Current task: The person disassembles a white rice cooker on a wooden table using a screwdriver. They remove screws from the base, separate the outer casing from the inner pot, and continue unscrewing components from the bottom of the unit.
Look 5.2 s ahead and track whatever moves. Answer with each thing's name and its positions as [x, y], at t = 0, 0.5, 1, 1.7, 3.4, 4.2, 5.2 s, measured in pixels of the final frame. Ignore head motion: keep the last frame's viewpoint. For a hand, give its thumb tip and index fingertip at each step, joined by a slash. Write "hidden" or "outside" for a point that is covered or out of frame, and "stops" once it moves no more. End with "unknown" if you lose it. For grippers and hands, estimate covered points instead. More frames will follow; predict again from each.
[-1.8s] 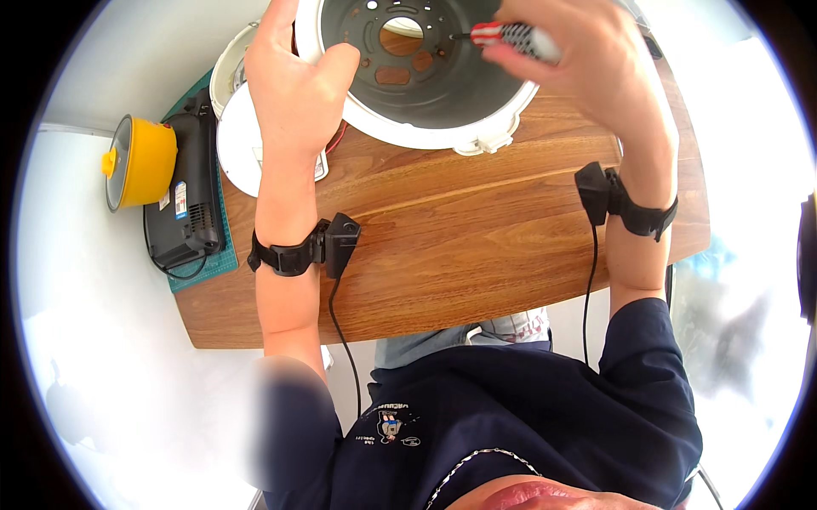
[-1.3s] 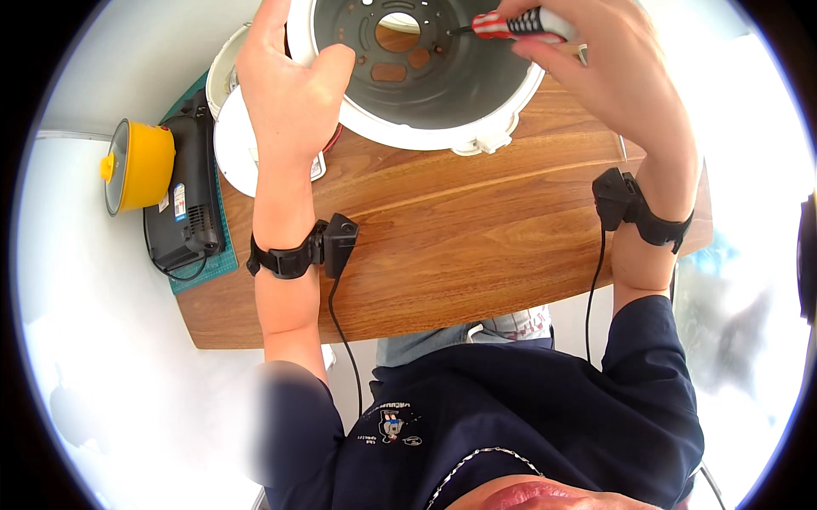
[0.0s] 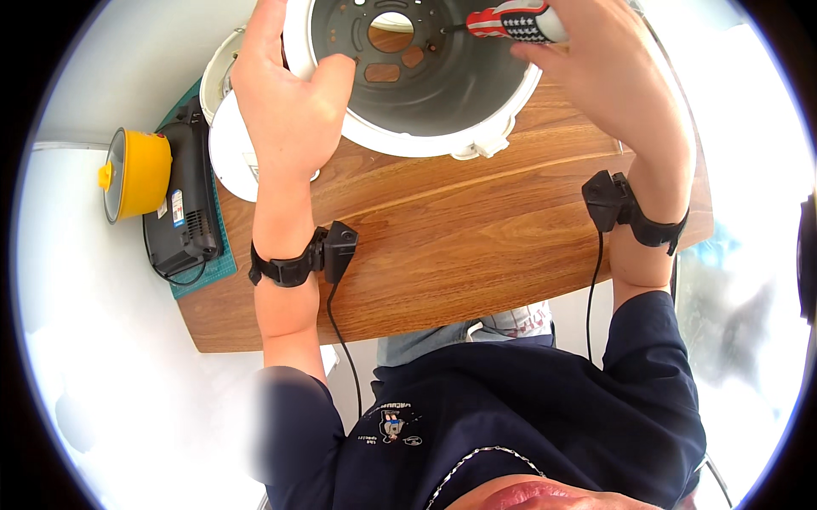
right hand: [496, 25]/outside [497, 4]/outside [531, 19]/outside outside [515, 8]/outside [508, 20]/outside [531, 13]/outside

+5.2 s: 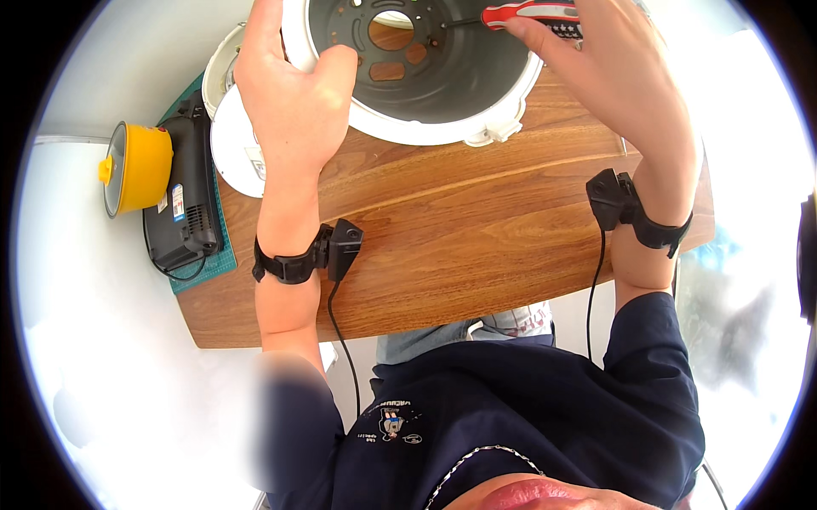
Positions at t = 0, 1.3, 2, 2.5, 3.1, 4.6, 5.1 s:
white rice cooker body with gray interior: hidden [429, 54] [418, 49] [408, 36] [429, 47] [437, 45] [437, 45]
American flag handle screwdriver: [523, 15] [527, 14] [531, 6] outside outside [536, 14] [500, 41]
small metal screw: hidden hidden [442, 24] outside outside [436, 40] hidden
right hand: [540, 14]/outside [546, 18]/outside [555, 18]/outside outside outside [455, 54]/[456, 21] [459, 71]/[459, 48]

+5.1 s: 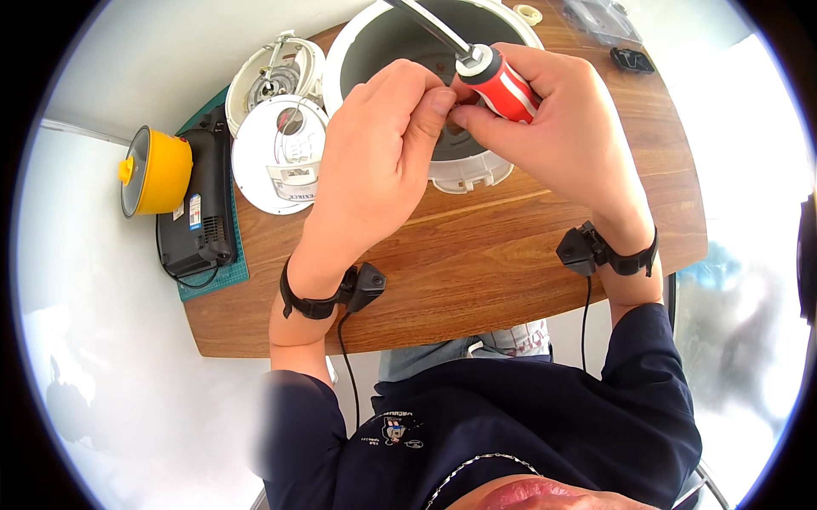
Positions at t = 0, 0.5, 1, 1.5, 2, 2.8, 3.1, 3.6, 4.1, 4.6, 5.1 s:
white rice cooker body with gray interior: [434, 87] [434, 87] [434, 87] [434, 87] [438, 87] [405, 85] [396, 77] [384, 84] [377, 89] [372, 88] [361, 91]
American flag handle screwdriver: [500, 85] [610, 22] [548, 63] [581, 34] [587, 26] [492, 63] [461, 63] [451, 64] [449, 63] [445, 52] [443, 59]
left hand: [449, 97]/[438, 108] [417, 77]/[412, 64] [385, 71]/[385, 48] [353, 49]/[327, 19] [354, 81]/[361, 31] [342, 93]/[358, 1] [322, 86]/[328, 4] [317, 79]/[314, 9] [307, 85]/[306, 6] stops
right hand: [465, 112]/[466, 91] [584, 24]/[582, 22] [547, 77]/[554, 69] [563, 46]/[573, 47] [569, 33]/outside [507, 72]/[504, 45] [478, 74]/[471, 48] [466, 78]/[461, 51] [466, 78]/[460, 50] [449, 61]/[467, 26] [443, 65]/[470, 53]

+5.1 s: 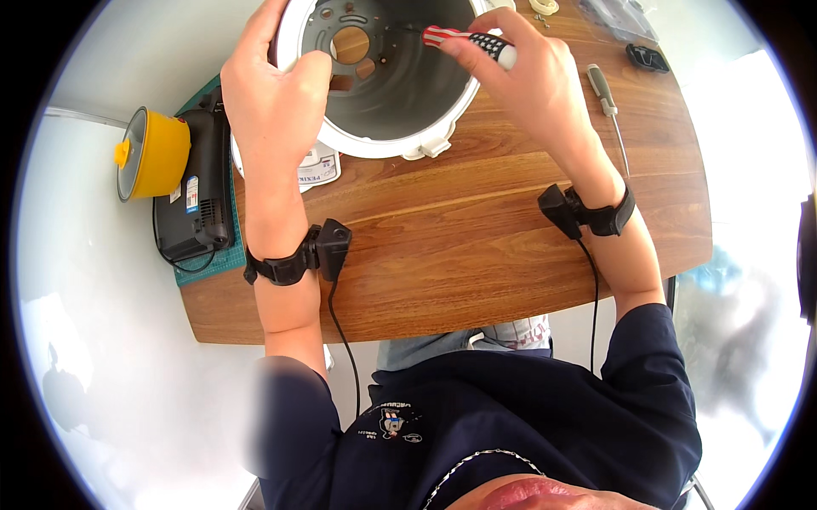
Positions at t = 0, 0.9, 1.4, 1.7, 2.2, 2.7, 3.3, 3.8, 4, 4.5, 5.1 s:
American flag handle screwdriver: [458, 40] [452, 38] [454, 31] [458, 31] [461, 32] [458, 34] [471, 33] [462, 31] [467, 31] [468, 35] [470, 28]
left hand: [316, 55]/outside [273, 59]/[270, 2] [311, 51]/outside [304, 54]/outside [311, 50]/outside [319, 55]/outside [305, 52]/outside [313, 51]/outside stops
right hand: [459, 46]/[487, 36] [466, 67]/[486, 35] [468, 52]/[478, 8] [465, 51]/[490, 5] [464, 40]/outside [482, 52]/[497, 13] [480, 35]/outside [485, 48]/[502, 2] [479, 34]/outside [483, 39]/outside [475, 38]/outside

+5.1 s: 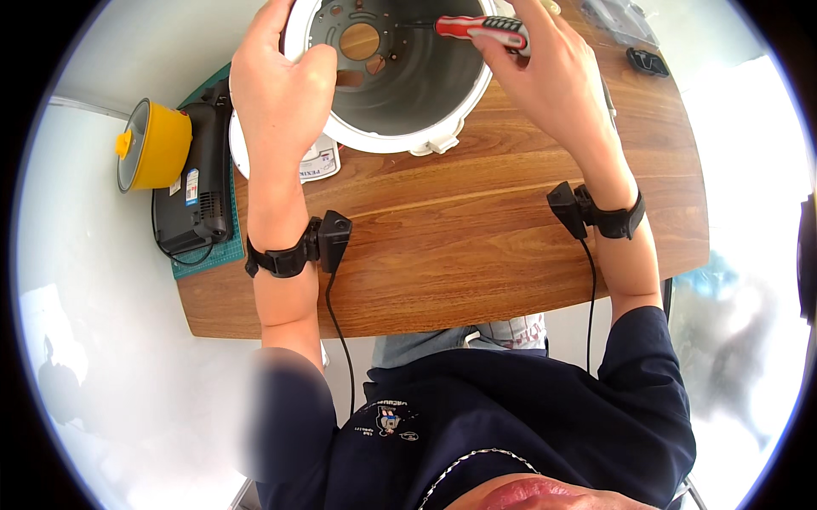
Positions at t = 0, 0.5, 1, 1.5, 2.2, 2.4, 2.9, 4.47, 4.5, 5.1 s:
white rice cooker body with gray interior: [389, 57] [390, 57] [388, 55] [389, 56] [387, 56] [387, 56] [384, 54] [383, 43] [382, 43] [302, 30]
American flag handle screwdriver: [474, 28] [472, 30] [471, 33] [477, 37] [482, 31] [484, 30] [619, 42] [733, 194] [730, 191] [650, 133]
small metal screw: hidden hidden hidden [397, 24] [399, 21] [399, 24] [527, 30] hidden hidden hidden
right hand: [478, 38]/outside [479, 34]/outside [494, 54]/outside [481, 49]/[491, 16] [507, 47]/[493, 15] [517, 45]/[504, 11] [638, 60]/[632, 33] [734, 205]/[728, 194] [734, 204]/[727, 192] [652, 143]/[654, 136]

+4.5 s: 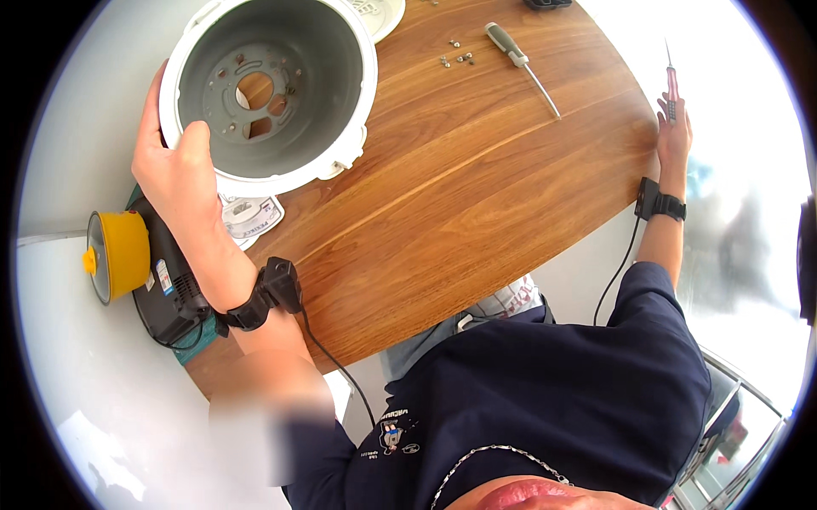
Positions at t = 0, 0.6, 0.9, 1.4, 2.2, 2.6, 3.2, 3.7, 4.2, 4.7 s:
white rice cooker body with gray interior: [269, 91] [197, 108] [152, 135] [150, 143] [149, 125] [159, 117] [202, 91] [227, 77] [260, 47] [258, 35]
American flag handle screwdriver: [671, 91] [567, 65] [555, 59] [547, 55] [545, 62] stops
left hand: [193, 124]/[179, 63] [124, 181]/[103, 140] [102, 217]/[84, 177] [100, 220]/[83, 192] [98, 213]/[92, 207] [103, 199]/[98, 192] [129, 179]/[116, 137] [154, 158]/[134, 104] [168, 147]/[136, 84] [172, 120]/[129, 95]
right hand: [680, 101]/[669, 92] [574, 73]/[574, 66] [558, 72]/[563, 57] [556, 55]/[561, 50] [325, 78]/[314, 74] [342, 77]/[339, 68] [487, 32]/[482, 26] outside outside outside

